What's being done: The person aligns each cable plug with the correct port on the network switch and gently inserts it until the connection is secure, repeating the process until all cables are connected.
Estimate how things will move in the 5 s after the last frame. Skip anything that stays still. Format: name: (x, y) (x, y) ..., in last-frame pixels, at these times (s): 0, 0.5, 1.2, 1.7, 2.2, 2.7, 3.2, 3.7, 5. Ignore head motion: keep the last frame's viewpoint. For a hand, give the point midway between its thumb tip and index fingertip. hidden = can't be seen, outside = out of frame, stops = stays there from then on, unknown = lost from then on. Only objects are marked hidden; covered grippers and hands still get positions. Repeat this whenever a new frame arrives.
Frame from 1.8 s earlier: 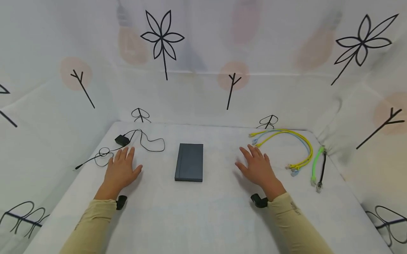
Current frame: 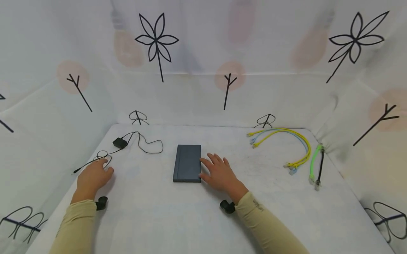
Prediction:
left hand: (113, 166) (104, 170) (94, 164) (95, 162) (91, 167) (84, 170) (100, 174) (113, 174) (136, 160)

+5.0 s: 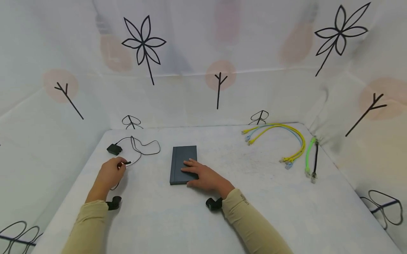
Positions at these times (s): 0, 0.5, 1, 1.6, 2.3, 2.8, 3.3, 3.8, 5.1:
left hand: (130, 165) (141, 169) (148, 170) (153, 173) (159, 175) (163, 178) (166, 179) (167, 180) (169, 181)

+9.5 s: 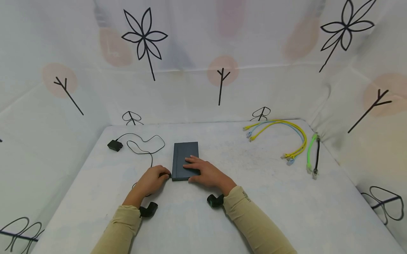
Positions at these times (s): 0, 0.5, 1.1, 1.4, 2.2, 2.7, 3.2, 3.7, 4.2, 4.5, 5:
left hand: (175, 176) (175, 176) (176, 177) (176, 177) (178, 173) (190, 171) unknown

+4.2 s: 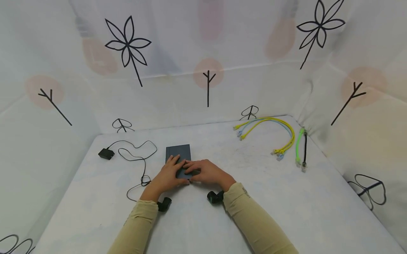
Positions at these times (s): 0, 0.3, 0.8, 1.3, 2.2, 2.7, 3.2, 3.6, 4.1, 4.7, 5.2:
right hand: (192, 177) (193, 177) (196, 176) (208, 170) (230, 160) (240, 156) (250, 151) (258, 148) (269, 144) (277, 144) (281, 147)

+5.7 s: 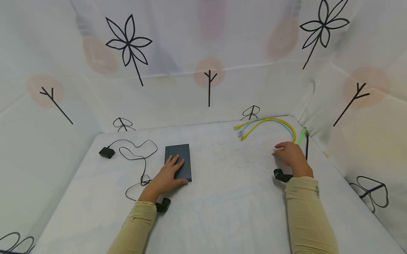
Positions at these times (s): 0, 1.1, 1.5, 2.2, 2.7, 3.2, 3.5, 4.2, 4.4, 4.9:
yellow ethernet cable: (284, 123) (285, 124) (288, 128) (291, 135) (291, 141) (289, 147) (287, 149) (283, 151) (281, 151) (279, 153)
right hand: (282, 150) (281, 153) (275, 150) (263, 144) (256, 145) (246, 150) (240, 155) (231, 163) (229, 165) (226, 169)

